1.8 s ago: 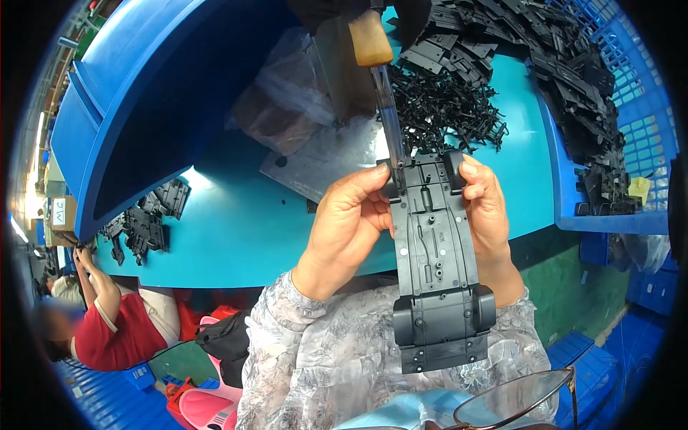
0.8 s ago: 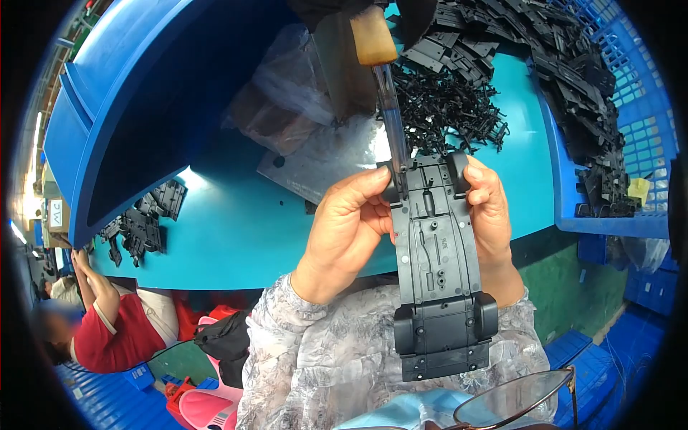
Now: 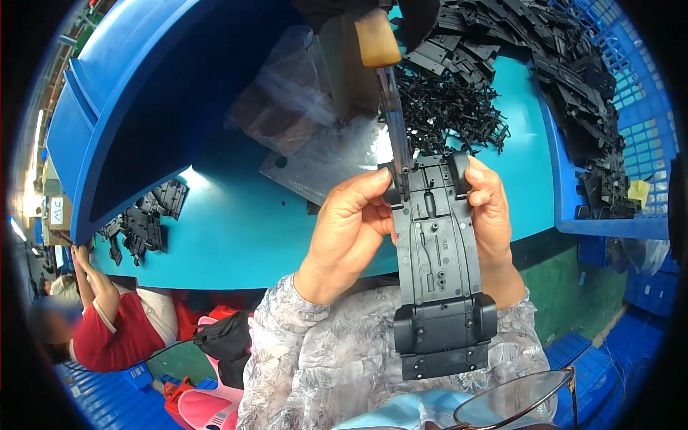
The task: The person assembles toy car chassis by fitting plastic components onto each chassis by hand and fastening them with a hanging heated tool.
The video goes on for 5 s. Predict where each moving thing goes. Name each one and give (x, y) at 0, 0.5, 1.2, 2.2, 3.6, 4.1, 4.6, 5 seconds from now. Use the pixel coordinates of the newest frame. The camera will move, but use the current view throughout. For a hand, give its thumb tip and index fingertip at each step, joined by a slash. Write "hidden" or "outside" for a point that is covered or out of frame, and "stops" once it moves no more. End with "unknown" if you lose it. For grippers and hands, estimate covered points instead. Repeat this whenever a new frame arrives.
black plastic toy car chassis: (437, 266) (426, 272) (278, 286) hidden hidden hidden hidden hidden
black plastic toy car chassis: hidden hidden hidden hidden (566, 84) (458, 217) (346, 304) (346, 264)
left hand: (376, 173)/(399, 174) (371, 194)/(391, 192) (221, 246)/(226, 244) (241, 246)/(245, 235) (311, 241)/(321, 234) (391, 261)/(410, 258) (403, 290)/(415, 256) (399, 260)/(411, 231)
right hand: (466, 166)/(462, 179) (456, 187)/(445, 193) (401, 228)/(383, 221) (522, 93)/(529, 86) (539, 101)/(528, 109) (475, 291)/(470, 290) (442, 271)/(438, 273) (429, 243)/(426, 248)

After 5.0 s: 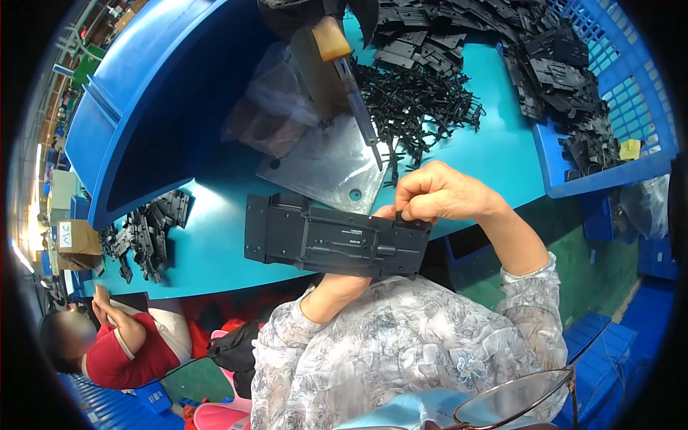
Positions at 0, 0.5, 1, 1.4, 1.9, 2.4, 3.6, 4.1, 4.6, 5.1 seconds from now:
black plastic toy car chassis: (335, 241) (344, 263) (351, 268) (379, 269) (365, 247) (370, 248) (372, 248) stops
small black plastic axle piece: hidden hidden hidden hidden hidden hidden hidden (432, 165) (405, 191) (380, 226)
left hand: (384, 230)/(394, 206) (380, 243)/(401, 223) (356, 217)/(372, 208) (350, 211)/(363, 189) (341, 199)/(355, 185) (346, 200)/(358, 189) (349, 200)/(361, 190) (348, 202)/(361, 189) (354, 202)/(365, 189) (368, 209)/(367, 191)
right hand: (410, 213)/(410, 219) (419, 224)/(415, 232) (403, 186)/(393, 197) (403, 193)/(395, 201) (432, 137)/(434, 130) (420, 151)/(430, 155) (449, 158)/(437, 148) (440, 169)/(440, 161) (407, 199)/(401, 176) (395, 223)/(383, 207)

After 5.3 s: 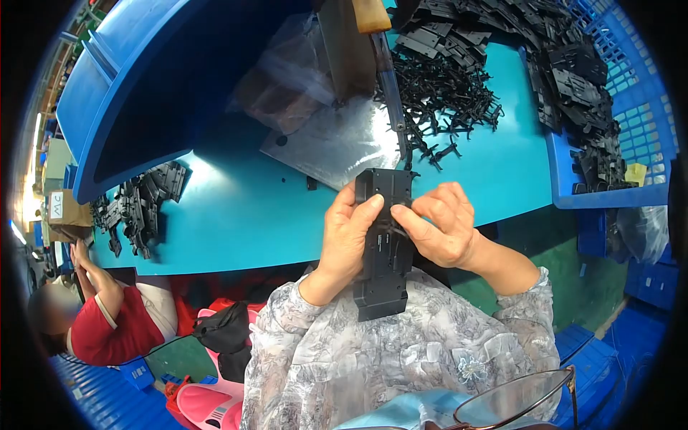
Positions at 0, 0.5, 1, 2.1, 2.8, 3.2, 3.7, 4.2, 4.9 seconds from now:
black plastic toy car chassis: (384, 245) (381, 247) (384, 244) (385, 245) (388, 244) (388, 243) (388, 243) (386, 244) (400, 249)
small black plastic axle piece: (390, 226) (390, 200) (393, 193) (394, 188) (395, 190) (393, 190) (395, 191) (391, 190) (407, 192)
left hand: (377, 196)/(381, 180) (375, 196)/(382, 180) (383, 205)/(385, 178) (389, 206)/(390, 178) (390, 212)/(391, 177) (385, 198)/(388, 182) (379, 200)/(381, 180) (376, 197)/(380, 182) (404, 218)/(391, 167)
right hand: (409, 220)/(399, 207) (401, 214)/(399, 201) (402, 197)/(397, 181) (402, 191)/(400, 184) (399, 198)/(402, 183) (401, 195)/(399, 180) (414, 201)/(409, 182) (409, 200)/(408, 179) (404, 243)/(414, 182)

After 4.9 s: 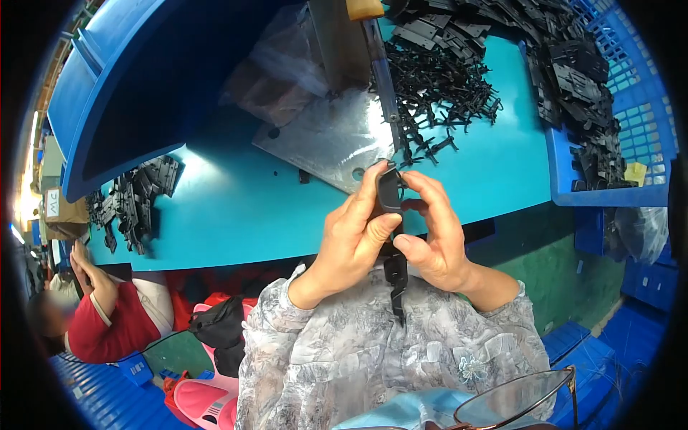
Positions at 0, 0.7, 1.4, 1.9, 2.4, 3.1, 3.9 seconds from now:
black plastic toy car chassis: (393, 245) (389, 225) (393, 233) stops
left hand: (397, 213)/(385, 160) (358, 180)/(363, 167) (350, 169)/(367, 165) (343, 162)/(361, 157) (342, 172)/(357, 158) (343, 175)/(360, 160) (348, 180)/(361, 161)
right hand: (397, 240)/(409, 176) (419, 173)/(400, 166) (422, 163)/(399, 162) (415, 156)/(399, 161) (419, 163)/(395, 161) stops

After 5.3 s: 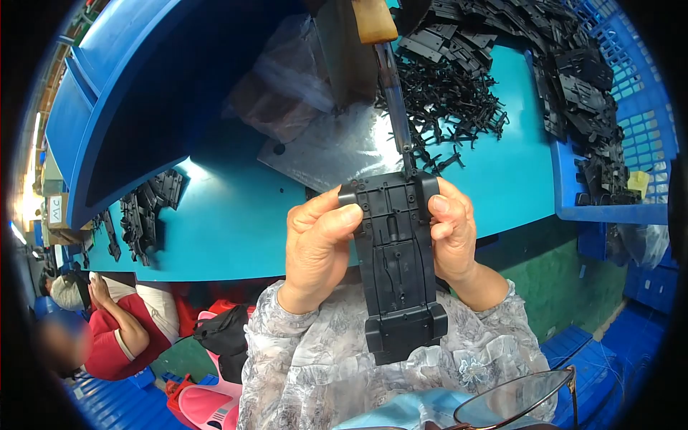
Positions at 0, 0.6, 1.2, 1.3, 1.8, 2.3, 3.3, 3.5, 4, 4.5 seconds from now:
black plastic toy car chassis: (397, 268) (396, 260) (393, 243) (391, 242) (389, 237) (388, 237) (388, 234) (389, 235) (391, 232) (393, 225)
left hand: (350, 210)/(370, 191) (354, 200)/(369, 182) (347, 164)/(370, 160) (346, 161)/(367, 158) (342, 156)/(361, 154) (340, 157)/(361, 155) unknown
right hand: (432, 196)/(404, 188) (428, 189)/(405, 187) (427, 162)/(409, 165) (427, 158)/(408, 162) (423, 151)/(406, 151) (422, 150)/(403, 151) (421, 153)/(406, 153) (421, 154)/(406, 153) (423, 158)/(405, 148) (425, 162)/(404, 145)

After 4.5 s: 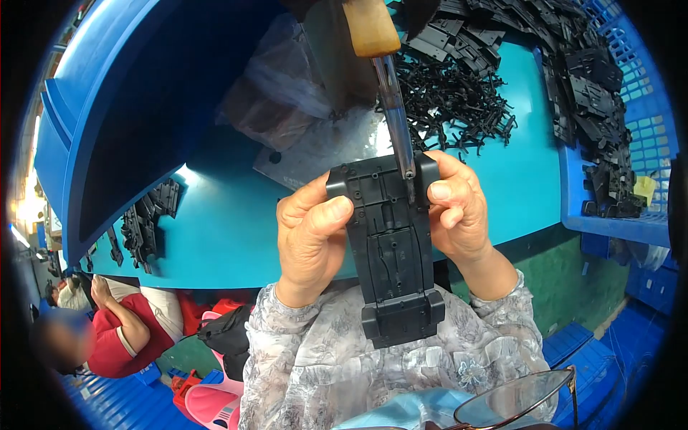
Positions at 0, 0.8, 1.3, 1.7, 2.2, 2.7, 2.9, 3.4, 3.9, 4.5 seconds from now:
black plastic toy car chassis: (392, 254) (420, 284) (426, 285) stops
left hand: (340, 204)/(364, 170) (373, 209)/(397, 204) (381, 209)/(406, 201) (386, 212)/(415, 203) (387, 214)/(417, 203) (386, 212)/(417, 201) (389, 216)/(418, 202) stops
right hand: (428, 185)/(405, 164) (455, 208)/(438, 203) (464, 209)/(447, 201) (470, 214)/(454, 205) (471, 216)/(453, 206) (472, 216)/(452, 201) (471, 217)/(451, 202) (472, 223)/(452, 204) (473, 227)/(451, 202) (473, 229)/(451, 204)

